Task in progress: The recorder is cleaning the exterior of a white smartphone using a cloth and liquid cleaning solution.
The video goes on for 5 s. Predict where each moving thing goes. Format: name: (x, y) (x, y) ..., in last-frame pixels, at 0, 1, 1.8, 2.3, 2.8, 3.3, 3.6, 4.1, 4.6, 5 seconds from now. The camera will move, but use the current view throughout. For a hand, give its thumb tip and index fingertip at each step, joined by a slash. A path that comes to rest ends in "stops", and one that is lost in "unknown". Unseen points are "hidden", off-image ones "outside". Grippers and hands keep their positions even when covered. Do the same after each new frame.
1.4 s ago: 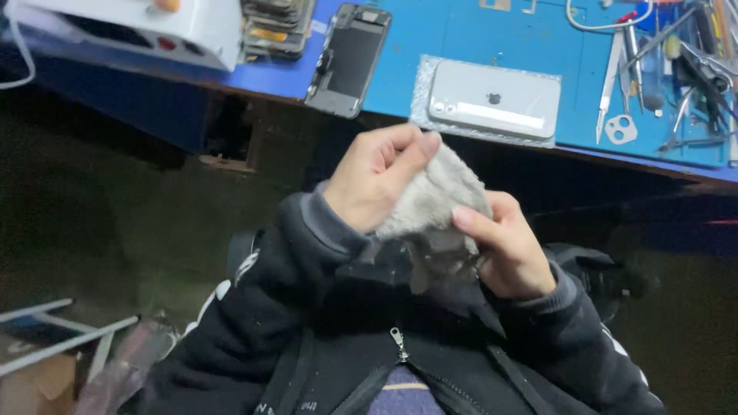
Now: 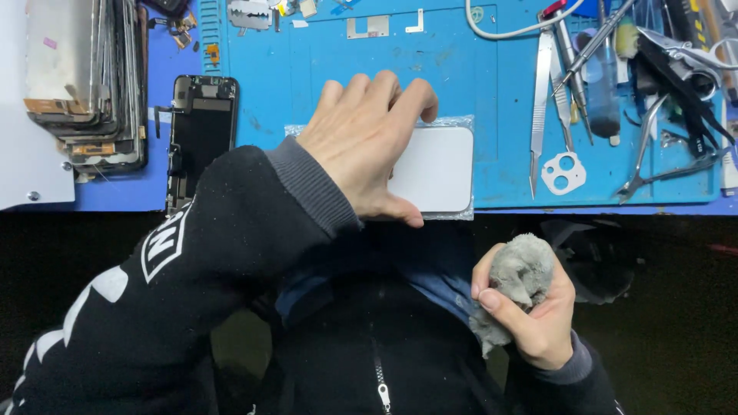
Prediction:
white smartphone: (409, 169) (363, 137) (373, 177) (362, 178) (371, 176) (349, 171) (349, 177) (363, 180) (357, 167) (350, 165)
grey cleaning cloth: (515, 282) (552, 276) (506, 247) (474, 253) (445, 225) (464, 239) (455, 233) (458, 245) (457, 234) (448, 231)
left hand: (417, 220)/(425, 113) (290, 97)/(314, 56) (195, 154)/(340, 95) (179, 164)/(245, 70) (181, 160)/(279, 86) (158, 172)/(256, 88) (157, 182)/(249, 94) (164, 178)/(252, 86) (157, 176)/(242, 81) (165, 172)/(242, 82)
right hand: (483, 291)/(495, 267) (531, 258)/(534, 240) (468, 242)/(489, 240) (470, 272)/(461, 247) (459, 250)/(436, 226) (477, 266)/(453, 236) (472, 254)/(450, 228) (467, 261)/(466, 252) (463, 268)/(453, 252) (456, 258)/(445, 242)

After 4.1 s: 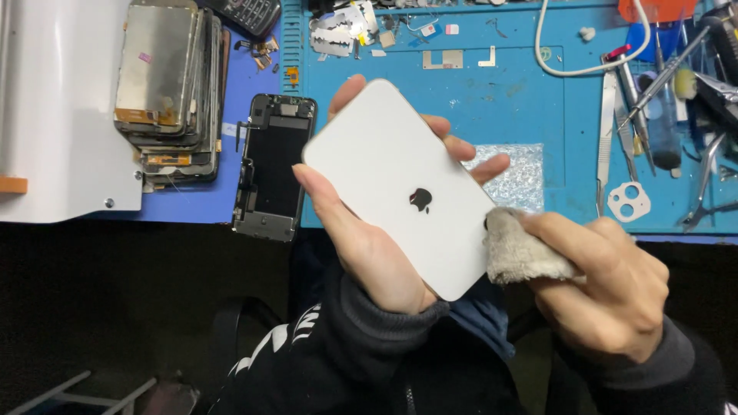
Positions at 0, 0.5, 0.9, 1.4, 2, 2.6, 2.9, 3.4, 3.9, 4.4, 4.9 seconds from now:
white smartphone: (411, 190) (405, 179) (396, 177) (403, 175) (396, 174) (396, 176) (403, 171) (394, 172) (395, 169) (387, 168) (400, 164)
grey cleaning cloth: (525, 249) (525, 238) (518, 234) (526, 226) (524, 232) (521, 235) (520, 215) (506, 227) (518, 224) (498, 211) (557, 221)
left hand: (278, 172)/(359, 94) (273, 170)/(349, 89) (276, 167)/(345, 90) (278, 163)/(348, 88) (274, 164)/(345, 89) (274, 159)/(345, 80) (277, 158)/(347, 85) (273, 158)/(344, 83) (268, 163)/(335, 85) (269, 166)/(334, 89) (287, 135)/(349, 64)
right hand: (532, 264)/(536, 254) (529, 271)/(525, 253) (522, 261)/(518, 244) (524, 256)/(525, 241) (525, 257)/(528, 243) (528, 252)/(525, 236) (518, 248)/(516, 232) (523, 254)/(521, 239) (514, 254)/(520, 244) (509, 249)/(510, 237) (524, 229)/(543, 216)

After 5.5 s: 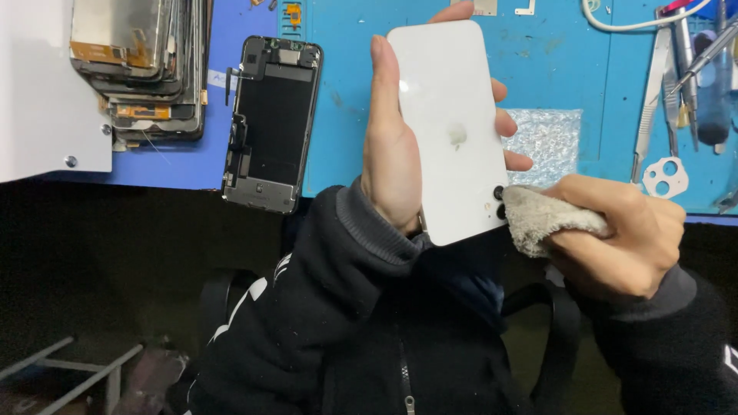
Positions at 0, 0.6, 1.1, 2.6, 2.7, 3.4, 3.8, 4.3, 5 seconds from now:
white smartphone: (453, 131) (453, 130) (440, 131) (437, 131) (446, 128) (435, 126) (440, 122) (440, 129) (443, 131)
grey cleaning cloth: (547, 220) (541, 215) (533, 218) (527, 218) (543, 212) (523, 212) (531, 206) (519, 208) (541, 217)
left hand: (366, 51)/(464, 15) (363, 49)/(463, 17) (357, 51)/(457, 20) (354, 51)/(451, 17) (350, 52)/(448, 17) (351, 48)/(449, 15) (348, 47)/(448, 4) (349, 19)/outside (349, 38)/outside
right hand: (546, 229)/(556, 221) (544, 234)/(553, 201) (538, 233)/(547, 204) (534, 229)/(540, 212) (533, 229)/(538, 214) (533, 229)/(541, 204) (531, 226)/(537, 216) (539, 228)/(550, 210) (535, 232)/(546, 219)

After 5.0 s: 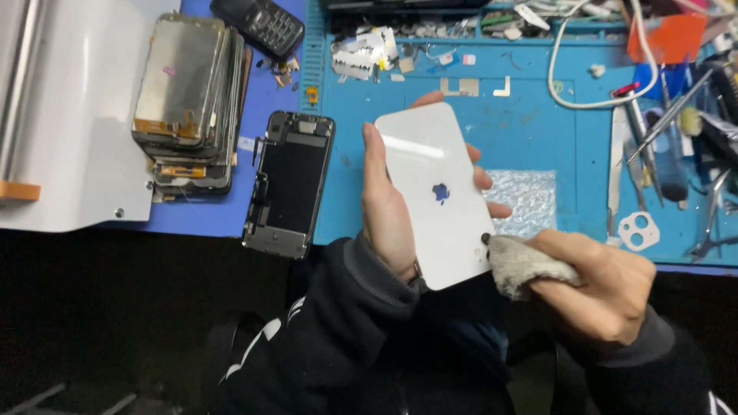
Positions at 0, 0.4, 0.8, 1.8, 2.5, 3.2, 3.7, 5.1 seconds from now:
grey cleaning cloth: (526, 265) (513, 260) (531, 261) (521, 263) (520, 261) (519, 251) (514, 251) (521, 260)
left hand: (358, 124)/(438, 93) (354, 129)/(434, 99) (357, 132)/(433, 101) (357, 134)/(434, 104) (357, 133)/(432, 110) (358, 134)/(435, 106) (356, 135)/(432, 108) (348, 139)/(426, 106)

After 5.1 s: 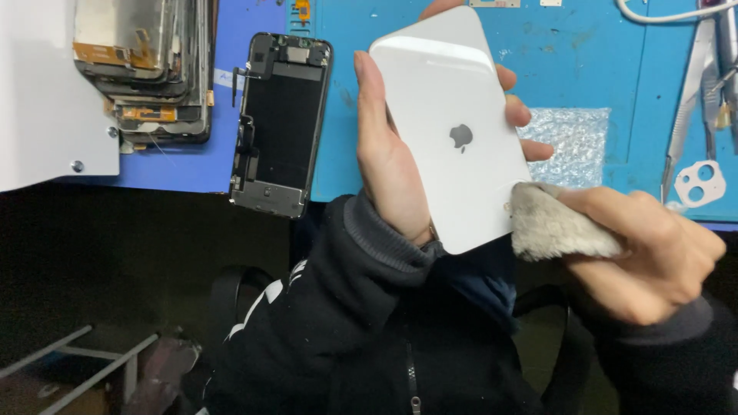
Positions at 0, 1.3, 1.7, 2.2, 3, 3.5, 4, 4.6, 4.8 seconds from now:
grey cleaning cloth: (557, 226) (569, 236) (541, 228) (573, 247) (551, 238) (562, 240) (608, 256) (579, 252) (603, 251)
left hand: (349, 72)/(454, 23) (352, 74)/(453, 35) (349, 74)/(450, 37) (352, 73)/(454, 39) (353, 78)/(464, 58) (355, 82)/(460, 53) (342, 85)/(434, 38) (346, 97)/(434, 46) (346, 98)/(434, 47)
right hand: (555, 249)/(554, 229) (573, 258)/(562, 229) (567, 246)/(562, 231) (582, 271)/(575, 239) (575, 255)/(563, 242) (575, 253)/(567, 241) (595, 267)/(589, 226) (587, 286)/(588, 210) (586, 280)/(588, 207)

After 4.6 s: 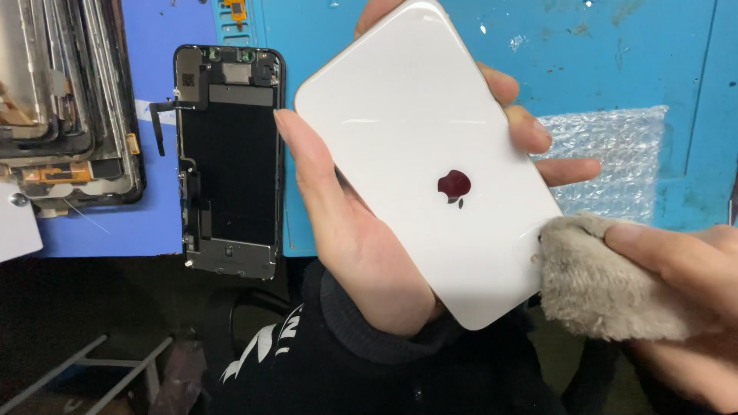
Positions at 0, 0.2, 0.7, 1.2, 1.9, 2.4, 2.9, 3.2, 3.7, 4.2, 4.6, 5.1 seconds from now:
white smartphone: (438, 167) (440, 169) (439, 170) (439, 174) (441, 186) (434, 199) (440, 202) (436, 184) (472, 221) (482, 191) (527, 270) (510, 231)
grey cleaning cloth: (611, 282) (644, 294) (602, 288) (641, 310) (635, 321) (609, 312) (591, 251) (629, 293) (595, 130) (610, 119) (724, 77) (723, 124)
left hand: (284, 151)/(400, 65) (285, 152)/(400, 68) (286, 153)/(401, 72) (288, 153)/(403, 73) (271, 142)/(409, 45) (270, 142)/(401, 51) (271, 142)/(423, 46) (253, 134)/(404, 29) (269, 117)/(476, 24) (278, 119)/outside (268, 72)/outside (332, 104)/(529, 45)
right hand: (620, 324)/(624, 230) (620, 327)/(625, 236) (624, 333)/(620, 239) (623, 332)/(620, 243) (618, 342)/(624, 287) (614, 342)/(617, 319) (601, 305)/(599, 285) (628, 337)/(624, 316) (610, 196)/(557, 156) (630, 208)/(578, 143) (702, 203)/(662, 123) (690, 207)/(675, 141)

